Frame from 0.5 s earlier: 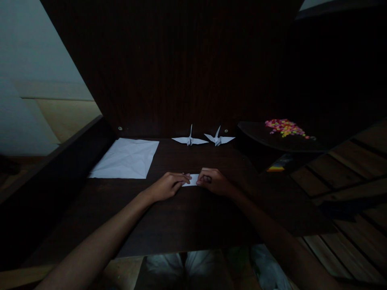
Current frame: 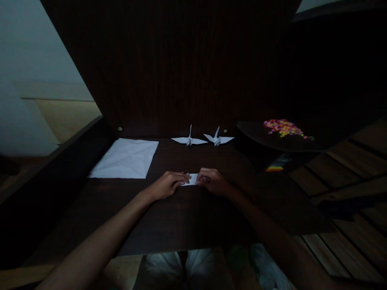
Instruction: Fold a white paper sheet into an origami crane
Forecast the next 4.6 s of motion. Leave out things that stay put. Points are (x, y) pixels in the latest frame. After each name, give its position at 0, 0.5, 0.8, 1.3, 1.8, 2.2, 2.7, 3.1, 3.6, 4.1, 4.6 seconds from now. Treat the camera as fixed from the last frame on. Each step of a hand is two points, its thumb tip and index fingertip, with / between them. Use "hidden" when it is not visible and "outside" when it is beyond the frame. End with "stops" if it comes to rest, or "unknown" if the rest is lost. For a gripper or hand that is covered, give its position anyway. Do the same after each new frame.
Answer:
folded white origami paper: (191, 179) (193, 177) (189, 173) (188, 172) (184, 168) (186, 170) (186, 174) (190, 179) stops
left hand: (185, 183)/(192, 185) (186, 183)/(193, 182) (184, 179)/(189, 174) (183, 177)/(187, 172) (186, 178)/(185, 163) (186, 169)/(184, 168) (192, 176)/(186, 174) (193, 183)/(192, 174) (189, 175)/(190, 172) (189, 177)/(188, 176) (189, 177)/(187, 178)
right hand: (197, 182)/(198, 184) (196, 181)/(196, 178) (191, 177)/(193, 172) (188, 177)/(187, 173) (198, 163)/(195, 165) (192, 169)/(192, 171) (188, 173)/(193, 175) (190, 173)/(198, 181) (190, 170)/(197, 179) (189, 173)/(198, 181) (189, 174)/(195, 181)

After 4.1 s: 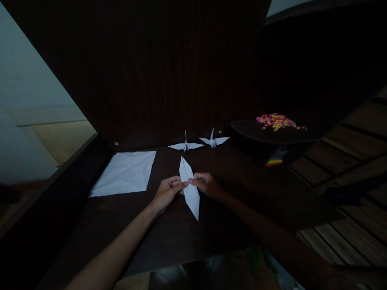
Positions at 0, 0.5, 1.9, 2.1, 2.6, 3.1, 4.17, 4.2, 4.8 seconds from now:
left hand: (189, 184)/(188, 184) (189, 184)/(188, 185) (187, 181)/(184, 175) (187, 183)/(184, 177) (184, 180)/(183, 175) (186, 182)/(183, 176) (186, 181)/(182, 179) (187, 181)/(182, 179) (185, 177)/(183, 177)
right hand: (189, 181)/(199, 187) (189, 181)/(197, 187) (188, 180)/(194, 173) (189, 179)/(195, 174) (190, 179)/(193, 172) (189, 180)/(192, 179) (185, 188)/(188, 182) (186, 187)/(188, 182) (189, 181)/(191, 173)

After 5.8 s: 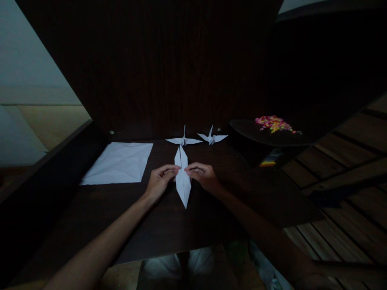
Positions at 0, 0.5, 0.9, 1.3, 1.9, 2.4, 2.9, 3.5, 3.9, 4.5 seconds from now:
left hand: (178, 172)/(179, 169) (176, 178)/(180, 167) (176, 180)/(179, 165) (180, 173)/(180, 167) (177, 175)/(182, 168) (182, 174)/(183, 169) (182, 173)/(181, 170) (182, 172)/(180, 166) (181, 172)/(176, 166) (184, 179)/(180, 170)

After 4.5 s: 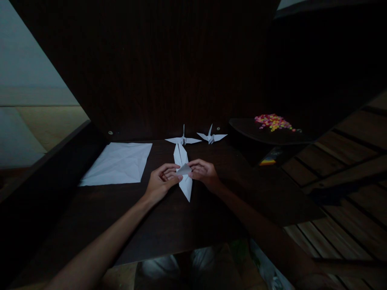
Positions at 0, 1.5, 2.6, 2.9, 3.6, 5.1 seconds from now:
left hand: (184, 179)/(179, 169) (179, 173)/(178, 171) (182, 181)/(182, 180) (183, 181)/(182, 181) (180, 173)/(178, 175) (178, 169)/(178, 165)
right hand: (188, 174)/(188, 166) (186, 177)/(185, 166) (186, 183)/(181, 171) (187, 183)/(181, 172) (185, 174)/(182, 165) (187, 172)/(187, 169)

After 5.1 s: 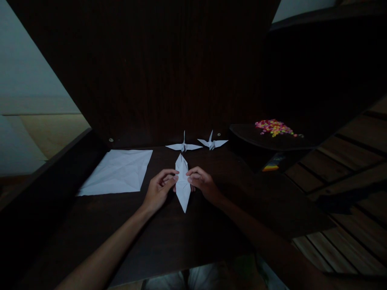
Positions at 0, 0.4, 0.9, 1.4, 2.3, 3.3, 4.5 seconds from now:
folded white origami paper: (183, 182) (183, 180) (183, 178) (184, 178) (184, 184) (180, 192) (179, 192)
left hand: (179, 178)/(179, 173) (184, 186)/(181, 171) (181, 182)/(182, 172) (179, 183)/(183, 177) (189, 187)/(190, 188) (181, 179)/(185, 185) (185, 184)/(183, 179)
right hand: (188, 180)/(189, 177) (188, 185)/(187, 173) (187, 181)/(185, 176) (190, 179)/(186, 178) (191, 173)/(192, 179) (188, 178)/(190, 186) (187, 182)/(186, 184)

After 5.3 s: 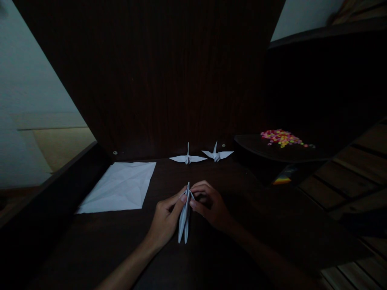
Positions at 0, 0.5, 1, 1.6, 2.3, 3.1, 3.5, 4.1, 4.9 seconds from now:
folded white origami paper: (185, 211) (187, 213) (188, 215) (189, 220) (187, 218) (186, 219) (188, 223) (191, 223) (191, 210)
left hand: (188, 197)/(192, 189) (188, 199)/(193, 190) (189, 199)/(192, 192) (188, 198)/(187, 193) (184, 197)/(183, 196) (186, 199)/(187, 200) (188, 202)/(187, 202) (187, 198)/(188, 202) (189, 198)/(185, 193)
right hand: (192, 203)/(190, 194) (192, 201)/(188, 193) (193, 200)/(187, 196) (194, 197)/(194, 197) (193, 199)/(191, 197) (194, 200)/(190, 201) (198, 196)/(197, 205) (194, 199)/(196, 190) (193, 194)/(194, 192)

